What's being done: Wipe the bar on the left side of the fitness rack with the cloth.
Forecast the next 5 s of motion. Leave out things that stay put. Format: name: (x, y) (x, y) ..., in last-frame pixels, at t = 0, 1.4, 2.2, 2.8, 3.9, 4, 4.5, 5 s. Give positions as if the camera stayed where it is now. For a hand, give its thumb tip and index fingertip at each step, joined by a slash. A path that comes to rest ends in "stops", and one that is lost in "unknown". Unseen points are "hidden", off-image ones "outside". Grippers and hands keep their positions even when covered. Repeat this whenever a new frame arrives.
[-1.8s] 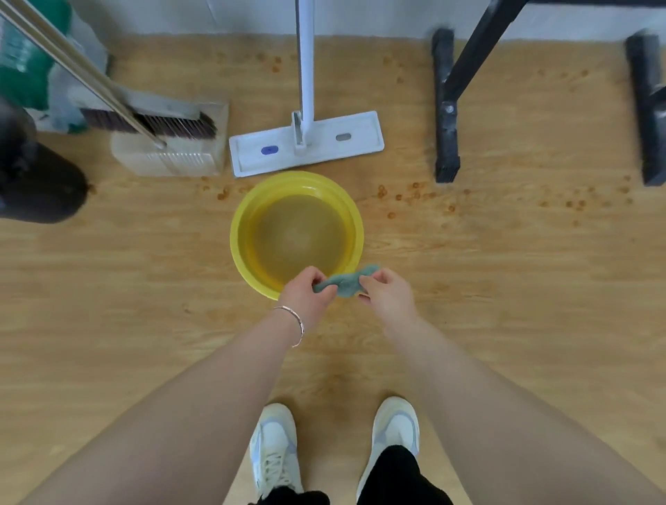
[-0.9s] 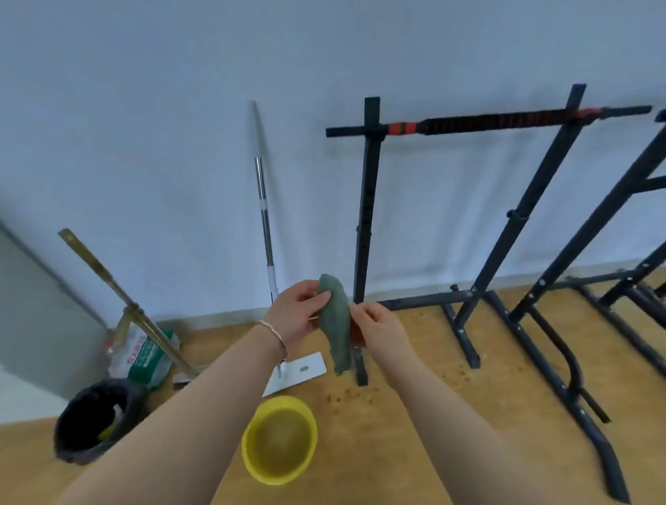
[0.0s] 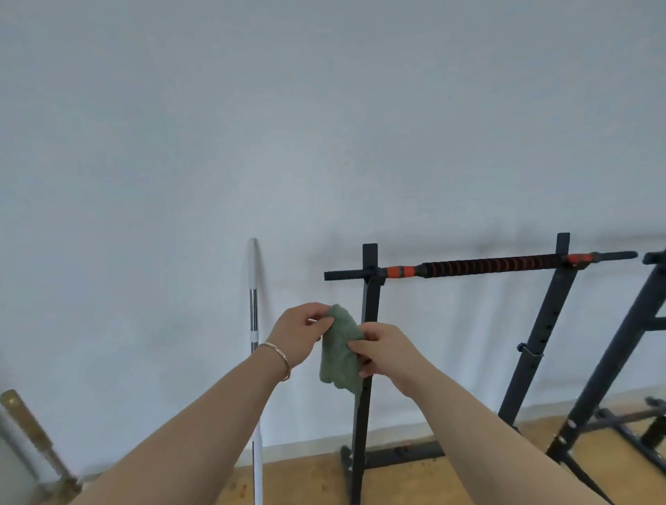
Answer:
green cleaning cloth: (341, 350) (346, 297) (346, 300) (346, 301) (350, 292) (351, 292) (365, 290) (382, 281)
black and red barbell bar: (487, 266) (466, 261) (477, 262) (479, 257) (482, 260) (482, 259) (483, 259) (479, 251)
left hand: (329, 321)/(338, 317) (365, 281)/(349, 279) (369, 277)/(355, 286) (368, 275)/(352, 289) (362, 263)/(351, 281) (361, 262)/(350, 277) (364, 290)/(371, 259) (396, 260)/(386, 260)
right hand: (353, 348)/(344, 347) (388, 275)/(372, 268) (395, 287)/(387, 274) (384, 265)/(403, 281) (396, 278)/(391, 274) (400, 280)/(390, 271) (409, 269)/(404, 267) (406, 255)/(411, 261)

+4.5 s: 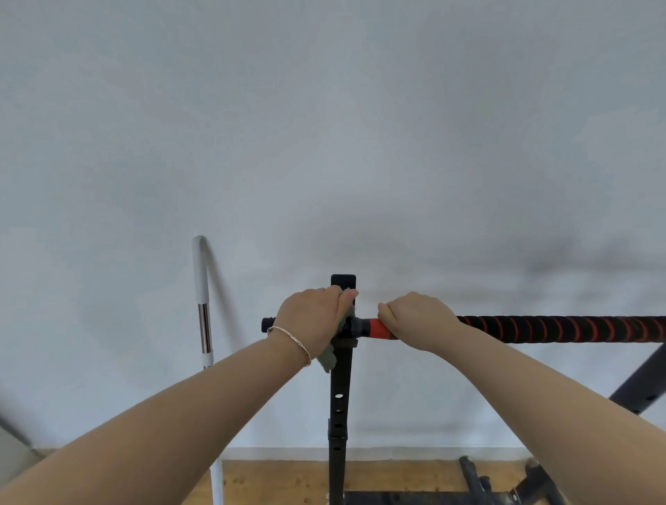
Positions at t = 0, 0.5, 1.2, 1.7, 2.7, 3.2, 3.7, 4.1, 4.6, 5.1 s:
green cleaning cloth: (331, 346) (356, 340) (360, 343) (365, 336) (387, 338) (381, 341) (392, 340) (394, 330) (392, 331) (414, 338)
black and red barbell bar: (541, 329) (535, 320) (535, 323) (535, 319) (532, 322) (518, 323) (521, 323) (522, 321) (521, 322) (530, 325)
left hand: (325, 351)/(344, 299) (379, 316)/(367, 305) (389, 326)/(349, 331) (386, 306)/(350, 321) (351, 295)/(339, 298) (343, 317)/(318, 327) (345, 314)/(315, 316) (342, 306)/(318, 313) (338, 308)/(310, 313) (352, 305)/(342, 302)
right hand: (407, 317)/(399, 315) (404, 297)/(408, 313) (422, 331)/(412, 310) (423, 325)/(405, 301) (395, 317)/(391, 306) (376, 312)/(369, 300) (361, 304)/(392, 322) (380, 335)/(393, 323) (373, 335)/(392, 325) (405, 347)/(393, 310)

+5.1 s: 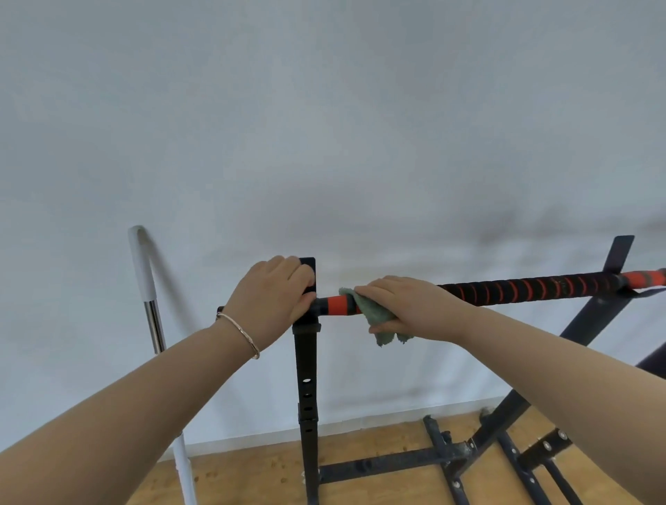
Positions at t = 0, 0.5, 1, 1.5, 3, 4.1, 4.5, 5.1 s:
green cleaning cloth: (377, 315) (379, 317) (403, 286) (422, 277) (399, 303) (417, 304) (420, 302) (423, 316)
black and red barbell bar: (484, 293) (484, 289) (480, 296) (481, 295) (483, 290) (469, 297) (479, 292) (484, 297)
left hand: (312, 288)/(301, 287) (341, 301)/(320, 300) (349, 307)/(331, 298) (369, 299)/(364, 298) (384, 301)/(358, 311) (414, 288)/(399, 263) (424, 315)/(403, 302) (458, 291)/(420, 284)
right hand: (368, 326)/(355, 290) (358, 322)/(368, 311) (387, 277)/(380, 285) (422, 255)/(418, 274) (399, 323)/(391, 294) (429, 262)/(424, 283) (450, 291)/(439, 279) (448, 278)/(475, 306)

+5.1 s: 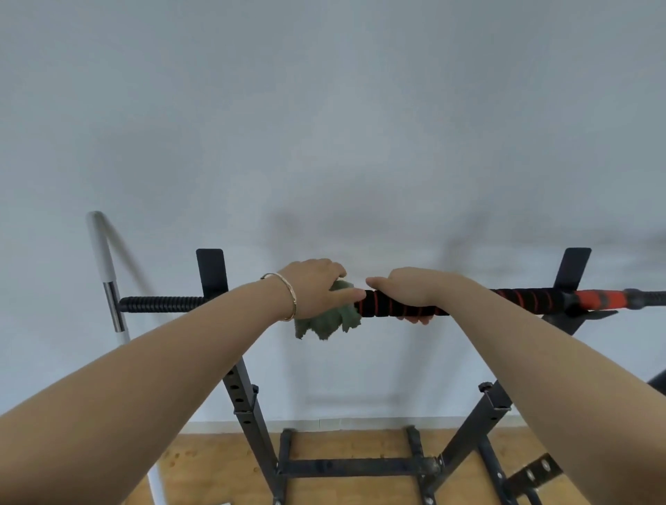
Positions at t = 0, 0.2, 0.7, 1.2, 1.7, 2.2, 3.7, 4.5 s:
green cleaning cloth: (329, 317) (331, 320) (323, 320) (324, 319) (325, 319) (360, 302) (366, 283) (383, 307)
left hand: (364, 294)/(341, 284) (366, 318)/(337, 304) (363, 323)/(344, 327) (356, 331)/(342, 330) (362, 327)/(349, 332) (391, 283)/(373, 271) (350, 269)/(357, 246) (332, 276)/(321, 299)
right hand: (369, 280)/(398, 313) (379, 281)/(397, 310) (389, 294)/(402, 299) (398, 302)/(399, 298) (384, 286)/(398, 296) (402, 260)/(419, 294) (384, 265)/(389, 255) (357, 265)/(377, 289)

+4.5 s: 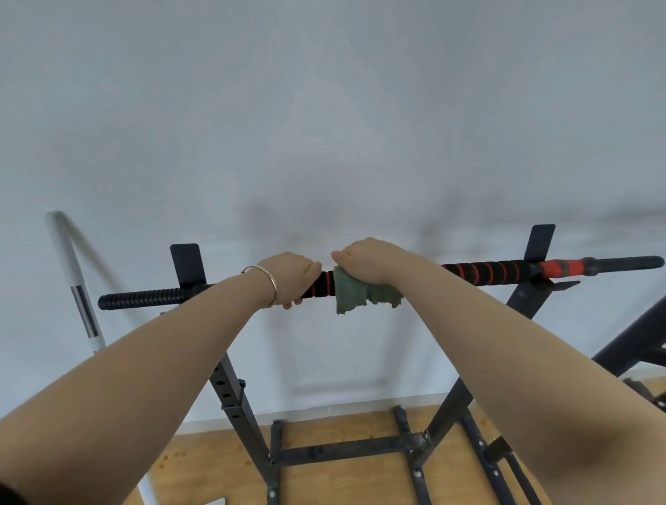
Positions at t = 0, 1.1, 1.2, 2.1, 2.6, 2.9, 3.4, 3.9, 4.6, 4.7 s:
green cleaning cloth: (364, 292) (358, 296) (349, 312) (354, 302) (365, 297) (376, 300) (369, 286) (379, 257) (394, 243) (394, 259)
left hand: (312, 264)/(303, 288) (302, 278)/(297, 280) (307, 271)/(297, 295) (298, 292)/(303, 282) (315, 275)/(312, 280) (321, 284)/(325, 276) (311, 282)/(317, 277) (316, 277)/(318, 279) (351, 267)/(314, 293) (350, 266)/(314, 293)
right hand: (336, 252)/(358, 275) (344, 262)/(359, 279) (356, 302)/(367, 292) (359, 278)/(363, 277) (368, 274)/(369, 275) (368, 269)/(378, 276) (360, 307)/(368, 270) (393, 249)/(376, 246) (422, 226)/(387, 224) (419, 255)/(378, 255)

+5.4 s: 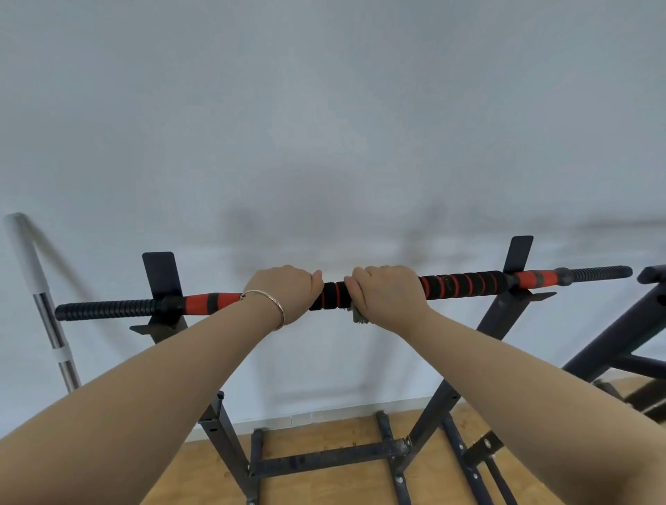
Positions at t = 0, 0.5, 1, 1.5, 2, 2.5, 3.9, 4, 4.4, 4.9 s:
green cleaning cloth: (358, 310) (356, 317) (354, 308) (370, 313) (372, 310) (364, 304) (412, 301) (409, 295) (386, 310) (379, 300)
black and red barbell bar: (349, 294) (351, 300) (351, 293) (355, 294) (354, 296) (354, 296) (369, 295) (369, 295) (360, 292) (361, 296)
left hand: (310, 275)/(300, 288) (324, 282)/(309, 311) (308, 289)/(313, 281) (307, 295)/(320, 281) (319, 292)/(329, 277) (301, 299)/(321, 282) (379, 288)/(384, 280) (365, 268)/(363, 268) (342, 285)/(348, 284) (356, 273)/(336, 302)
right hand: (352, 276)/(369, 289) (365, 279)/(376, 300) (372, 299)/(373, 293) (366, 281)/(371, 282) (357, 271)/(371, 284) (360, 312)/(367, 278) (431, 301)/(422, 293) (405, 273)/(409, 277) (394, 282)/(398, 291) (387, 275)/(399, 294)

